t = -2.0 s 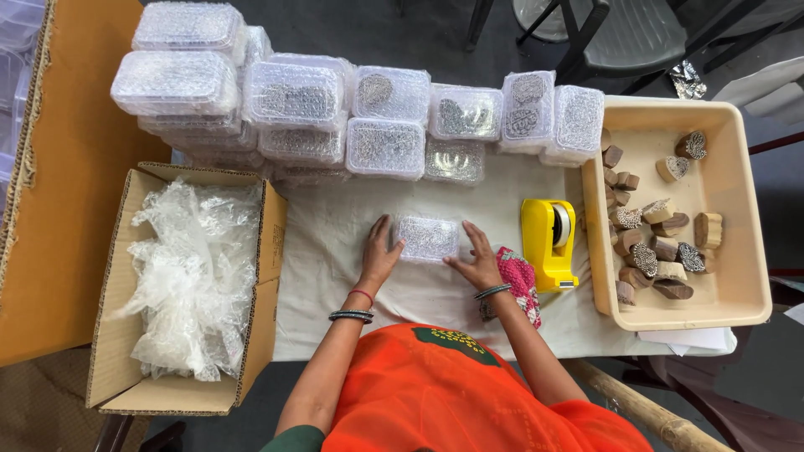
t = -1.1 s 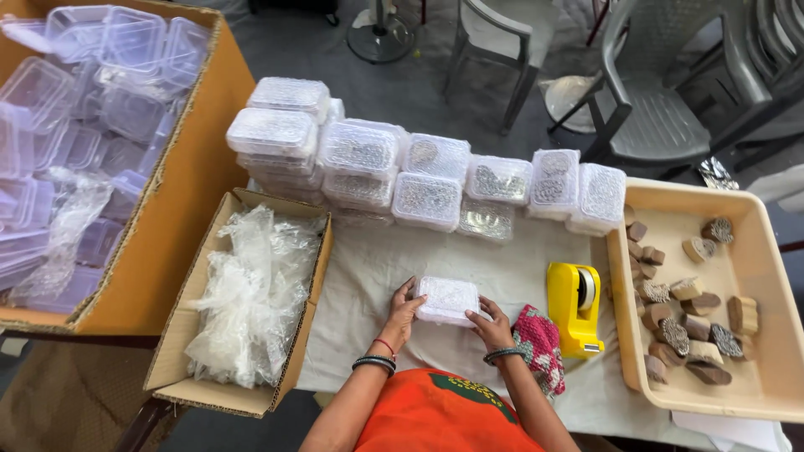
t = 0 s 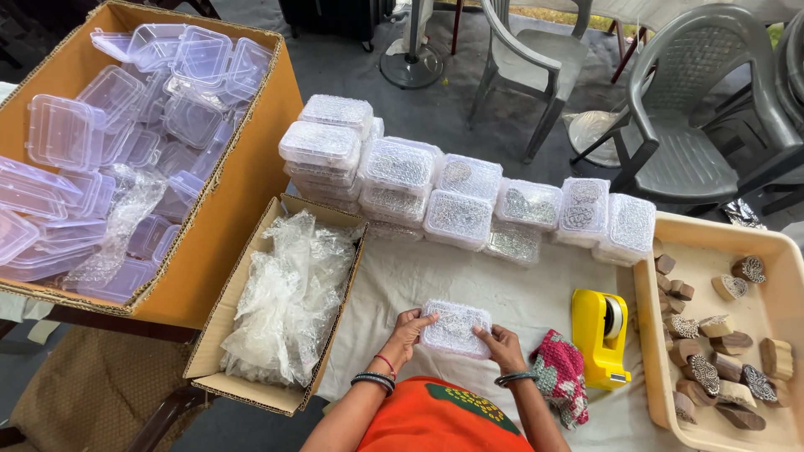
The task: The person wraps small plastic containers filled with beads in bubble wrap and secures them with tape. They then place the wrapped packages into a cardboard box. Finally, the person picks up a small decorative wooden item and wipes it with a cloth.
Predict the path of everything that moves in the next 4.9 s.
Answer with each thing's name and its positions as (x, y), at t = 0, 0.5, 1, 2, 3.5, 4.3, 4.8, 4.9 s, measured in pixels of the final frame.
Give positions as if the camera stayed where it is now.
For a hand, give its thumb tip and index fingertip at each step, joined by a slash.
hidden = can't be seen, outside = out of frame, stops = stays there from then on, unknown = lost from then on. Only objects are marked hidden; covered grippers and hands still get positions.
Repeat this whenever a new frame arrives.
bubble-wrapped plastic container: (455, 329) (465, 333) (471, 318) (486, 309) (517, 249) stops
left hand: (437, 316)/(437, 316) (439, 315)/(443, 317) (448, 302)/(450, 304) (459, 297)/(461, 296) (419, 318)/(426, 322) (455, 313)/(458, 314) (484, 268)/(488, 274) (484, 268)/(488, 274)
right hand: (477, 327)/(474, 328) (480, 327)/(479, 328) (485, 327)/(484, 325) (501, 326)/(496, 314) (535, 264)/(534, 261) (525, 251)/(534, 253) (529, 267)/(537, 260) (528, 268)/(537, 260)

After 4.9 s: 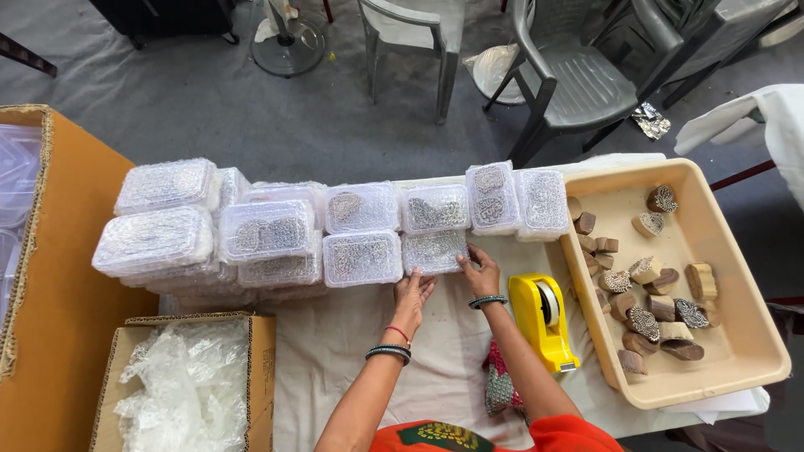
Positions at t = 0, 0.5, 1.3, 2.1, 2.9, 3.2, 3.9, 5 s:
bubble-wrapped plastic container: (435, 251) (428, 252) (431, 249) (427, 233) stops
pink and grey knitted cloth: (500, 380) (500, 380) (500, 380) (513, 359) (519, 373) (519, 373) (519, 373) (401, 367)
light carved wooden printing block: (647, 225) (647, 225) (647, 225) (647, 225) (647, 225) (641, 219) (627, 239) hidden
left hand: (417, 267)/(424, 269) (418, 266)/(421, 266) (419, 264)/(421, 266) (371, 349)/(378, 349) (361, 353)/(371, 363) (354, 362)/(366, 376) (365, 348)/(379, 357) (393, 323)/(413, 320)
right hand: (459, 256)/(467, 243) (446, 230)/(425, 189) (441, 228)/(419, 182) (506, 382)/(507, 353) (650, 264)/(656, 255) (620, 234)/(643, 208) (600, 234)/(608, 221) (411, 363)/(412, 351)

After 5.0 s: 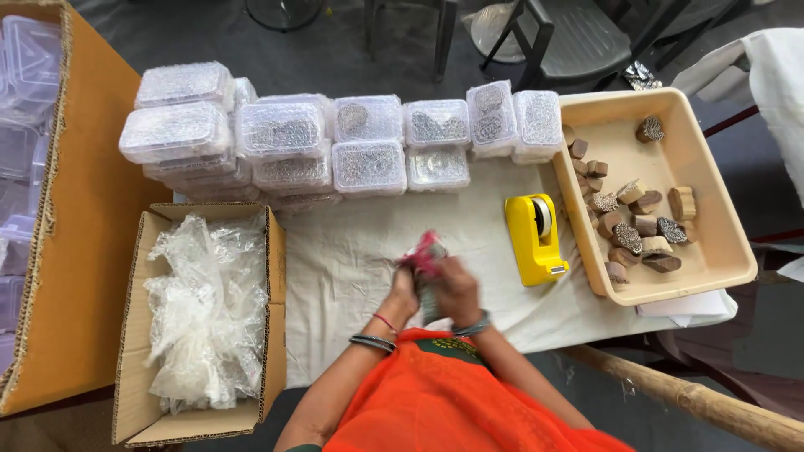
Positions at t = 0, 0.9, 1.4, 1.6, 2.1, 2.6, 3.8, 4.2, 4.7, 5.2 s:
pink and grey knitted cloth: (427, 270) (455, 255) (440, 268) (453, 285) (434, 287) (439, 280) (463, 259) (454, 284) (436, 276) (455, 278)
light carved wooden printing block: hidden (417, 246) (428, 259) (422, 257) (415, 243) (428, 247) (433, 261) (425, 268) (425, 251) (439, 253)
left hand: (412, 252)/(431, 250) (392, 235)/(422, 234) (426, 249)/(431, 266) (407, 241)/(421, 247) (409, 240)/(405, 236) (415, 246)/(418, 243) (425, 263)/(409, 232) (431, 279)/(415, 234) (418, 258)/(413, 239) (428, 258)/(428, 238)
right hand: (434, 272)/(436, 261) (463, 246)/(462, 243) (445, 241)/(445, 250) (445, 256)/(445, 264) (438, 267)/(434, 267) (440, 255)/(433, 256) (472, 243)/(468, 242) (446, 271)/(439, 261) (438, 259)/(438, 245) (449, 263)/(449, 239)

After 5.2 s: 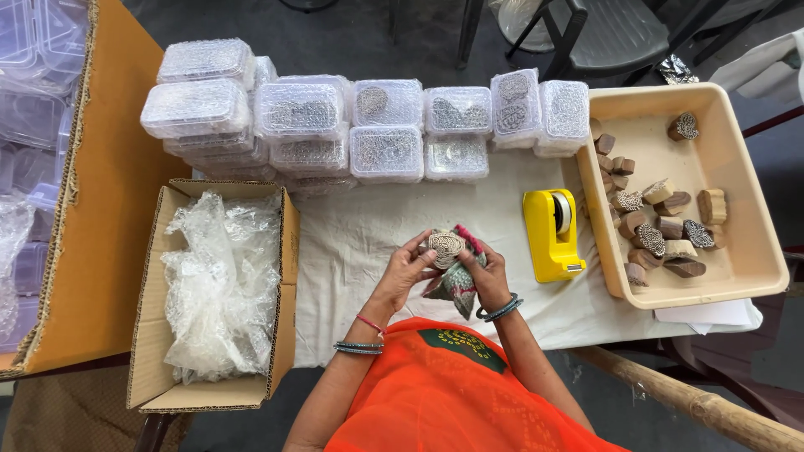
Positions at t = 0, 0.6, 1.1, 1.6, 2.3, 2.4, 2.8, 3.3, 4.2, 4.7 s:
pink and grey knitted cloth: (460, 274) (448, 269) (444, 279) (448, 282) (452, 271) (450, 268) (461, 279) (462, 292) (481, 295) (500, 273)
light carved wooden printing block: (445, 247) (427, 240) (436, 240) (430, 240) (441, 259) (443, 253) (449, 261) (452, 273) (436, 256) (442, 260)
left hand: (433, 252)/(434, 232) (426, 250)/(417, 231) (432, 251)/(421, 245) (423, 248)/(416, 237) (438, 258)/(424, 233) (443, 263)/(432, 239) (442, 271)/(442, 250) (456, 294)/(454, 254) (448, 272)/(430, 238) (450, 277)/(435, 243)
right hand: (454, 257)/(456, 233) (443, 257)/(450, 255) (443, 258)/(443, 244) (448, 264)/(444, 255) (450, 253)/(445, 251) (460, 247)/(456, 248) (469, 248)/(452, 248) (466, 248)/(446, 257) (476, 280)/(470, 271) (467, 262)/(460, 253)

